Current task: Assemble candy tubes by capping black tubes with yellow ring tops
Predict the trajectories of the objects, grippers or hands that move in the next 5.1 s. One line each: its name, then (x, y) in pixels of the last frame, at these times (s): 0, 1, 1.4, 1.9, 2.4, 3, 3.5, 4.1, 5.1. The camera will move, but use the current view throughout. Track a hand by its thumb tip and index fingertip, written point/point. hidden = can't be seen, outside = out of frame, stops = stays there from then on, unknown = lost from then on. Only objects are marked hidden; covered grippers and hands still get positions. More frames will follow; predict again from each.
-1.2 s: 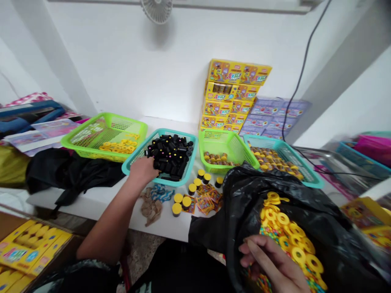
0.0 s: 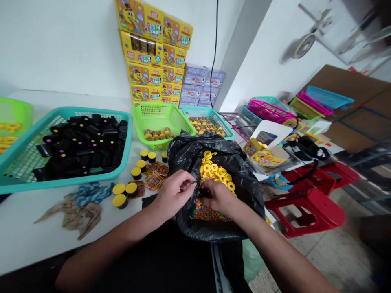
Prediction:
black tube body: (205, 192) (198, 183) (200, 184) (206, 190) (206, 188) (205, 187) (210, 193) (206, 187) (160, 180)
yellow ring-top cap: hidden (206, 165) (210, 173) (211, 188) (212, 187) (212, 187) (215, 189) (208, 180) (166, 176)
left hand: (194, 184)/(196, 184) (208, 189)/(205, 180) (212, 188)/(203, 184) (221, 198)/(209, 190) (218, 195)/(210, 191) (218, 191)/(209, 186) (214, 181)/(212, 190) (204, 174)/(205, 186) (172, 184)/(168, 178)
right hand: (203, 200)/(200, 193) (207, 173)/(206, 168) (212, 175)/(209, 174) (211, 187)/(215, 188) (213, 181)/(211, 186) (213, 181)/(213, 184) (216, 180)/(215, 186) (223, 188)/(214, 180) (200, 183)/(196, 183)

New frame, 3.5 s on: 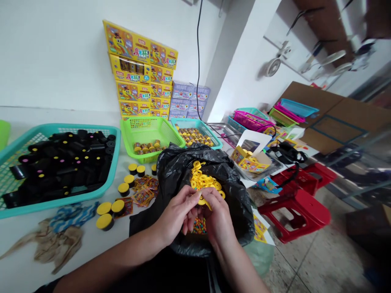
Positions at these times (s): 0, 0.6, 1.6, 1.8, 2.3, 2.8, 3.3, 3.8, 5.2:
black tube body: (198, 204) (194, 199) (148, 196) (132, 206) (173, 215) (212, 200) (203, 204) (203, 207) (197, 210)
yellow ring-top cap: (202, 200) (195, 192) (154, 190) (137, 201) (175, 208) (215, 191) (205, 195) (206, 198) (199, 200)
left hand: (201, 192)/(200, 201) (191, 185)/(193, 197) (160, 198)/(156, 192) (139, 206)/(139, 202) (180, 216)/(180, 200) (66, 220)/(51, 228) (68, 222)/(67, 233) (85, 211)/(87, 219) (145, 183)/(144, 189)
right hand: (203, 191)/(202, 197) (209, 198)/(202, 191) (187, 195)/(185, 196) (187, 197)/(186, 200) (169, 220)/(168, 203) (209, 192)/(209, 189) (199, 198)/(201, 192) (200, 202)/(202, 195) (193, 204)/(195, 199)

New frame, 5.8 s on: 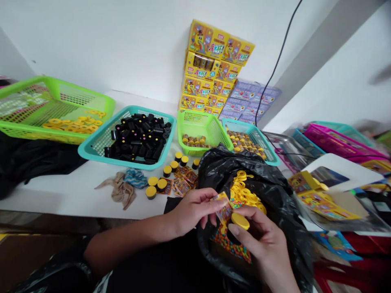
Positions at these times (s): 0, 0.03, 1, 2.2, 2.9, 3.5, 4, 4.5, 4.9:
black tube body: (236, 231) (237, 232) (257, 227) (244, 219) (247, 215) (249, 210) (250, 211) (246, 214) (250, 217)
yellow ring-top cap: (240, 221) (242, 223) (264, 216) (250, 213) (253, 210) (259, 205) (260, 207) (256, 210) (260, 213)
colorful printed label sleeve: (223, 207) (225, 208) (227, 220) (231, 215) (234, 217) (236, 225) (237, 222) (234, 222) (238, 223)
left hand: (229, 203)/(224, 211) (230, 205)/(224, 214) (232, 228)/(221, 227) (241, 232)/(241, 219) (244, 226)/(244, 221) (241, 210)/(242, 222) (241, 211)/(241, 220) (241, 215)/(238, 222) (246, 219)/(243, 223)
right hand: (229, 225)/(233, 217) (230, 227)/(235, 218) (266, 221)/(256, 208) (239, 217)/(248, 207) (244, 211)/(251, 204) (257, 206)/(258, 201) (258, 208)/(263, 206) (250, 210)/(259, 211) (254, 213)/(265, 216)

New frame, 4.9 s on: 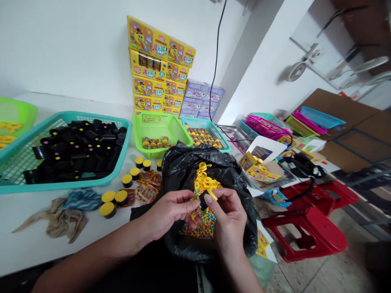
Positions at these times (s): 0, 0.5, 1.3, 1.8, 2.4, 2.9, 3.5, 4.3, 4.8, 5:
black tube body: (205, 201) (208, 196) (207, 217) (210, 212) (206, 206) (204, 204) (205, 206) (201, 206) (202, 200) (203, 196)
yellow ring-top cap: (212, 195) (216, 190) (207, 206) (211, 201) (209, 194) (209, 195) (207, 198) stops
colorful printed label sleeve: (196, 209) (200, 207) (202, 199) (196, 203) (194, 207) (194, 207) (199, 214) (195, 213) (199, 195) (199, 190)
left hand: (201, 203)/(200, 208) (198, 199)/(201, 204) (201, 197)/(202, 203) (198, 203)/(188, 205) (200, 213)/(193, 210) (204, 215)/(193, 213) (206, 203)/(203, 204) (202, 199)/(201, 203) (201, 187)/(201, 194) (203, 193)/(200, 189)
right hand: (207, 196)/(216, 196) (213, 193)/(219, 192) (202, 207)/(201, 210) (208, 200)/(206, 196) (209, 195)/(207, 193) (203, 199)/(209, 195) (207, 202)/(208, 202) (202, 208)/(203, 202) (204, 205)/(204, 193) (202, 203)/(205, 192)

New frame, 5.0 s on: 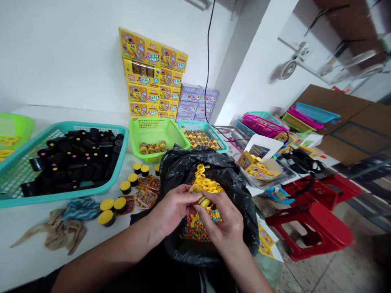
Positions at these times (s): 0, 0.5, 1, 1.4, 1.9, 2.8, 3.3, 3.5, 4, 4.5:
black tube body: (200, 198) (199, 198) (200, 199) (201, 193) (201, 200) (195, 173) hidden hidden hidden hidden
yellow ring-top cap: (205, 202) (201, 202) (201, 204) (203, 201) (202, 206) (196, 179) hidden hidden hidden hidden
colorful printed label sleeve: (196, 193) (198, 193) (200, 195) (201, 190) (201, 196) (195, 170) hidden hidden hidden hidden
left hand: (201, 195)/(198, 191) (199, 189)/(203, 190) (202, 190)/(204, 192) (198, 188)/(202, 190) (202, 195)/(200, 200) (197, 167)/(195, 166) (178, 134)/(175, 131) (177, 134)/(173, 134) (152, 195)/(153, 196) (149, 192)/(149, 189)
right hand: (200, 206)/(202, 194) (200, 208)/(203, 193) (203, 206)/(199, 196) (204, 205)/(204, 193) (204, 207)/(201, 199) (210, 205)/(208, 193) unknown

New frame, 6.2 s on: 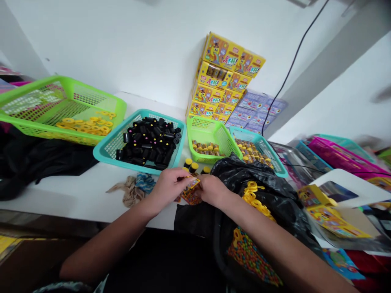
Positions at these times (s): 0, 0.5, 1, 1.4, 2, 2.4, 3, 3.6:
colorful printed label sleeve: (192, 186) (179, 176) (164, 179) (172, 183) (222, 202) (236, 215) (253, 224) (256, 232)
black tube with yellow cap: hidden hidden (174, 191) (194, 177) (230, 198) (249, 204) (264, 215) (262, 220)
left hand: (193, 178)/(192, 184) (181, 178)/(178, 186) (168, 181)/(162, 183) (177, 185)/(175, 185) (230, 212)/(226, 207) (248, 216)/(238, 207) (263, 227)/(251, 213) (269, 236)/(256, 226)
right hand: (199, 190)/(194, 185) (180, 179)/(183, 178) (173, 199)/(171, 187) (188, 180)/(194, 176) (234, 197)/(234, 197) (255, 203)/(259, 204) (268, 215)/(276, 218) (276, 226)/(266, 222)

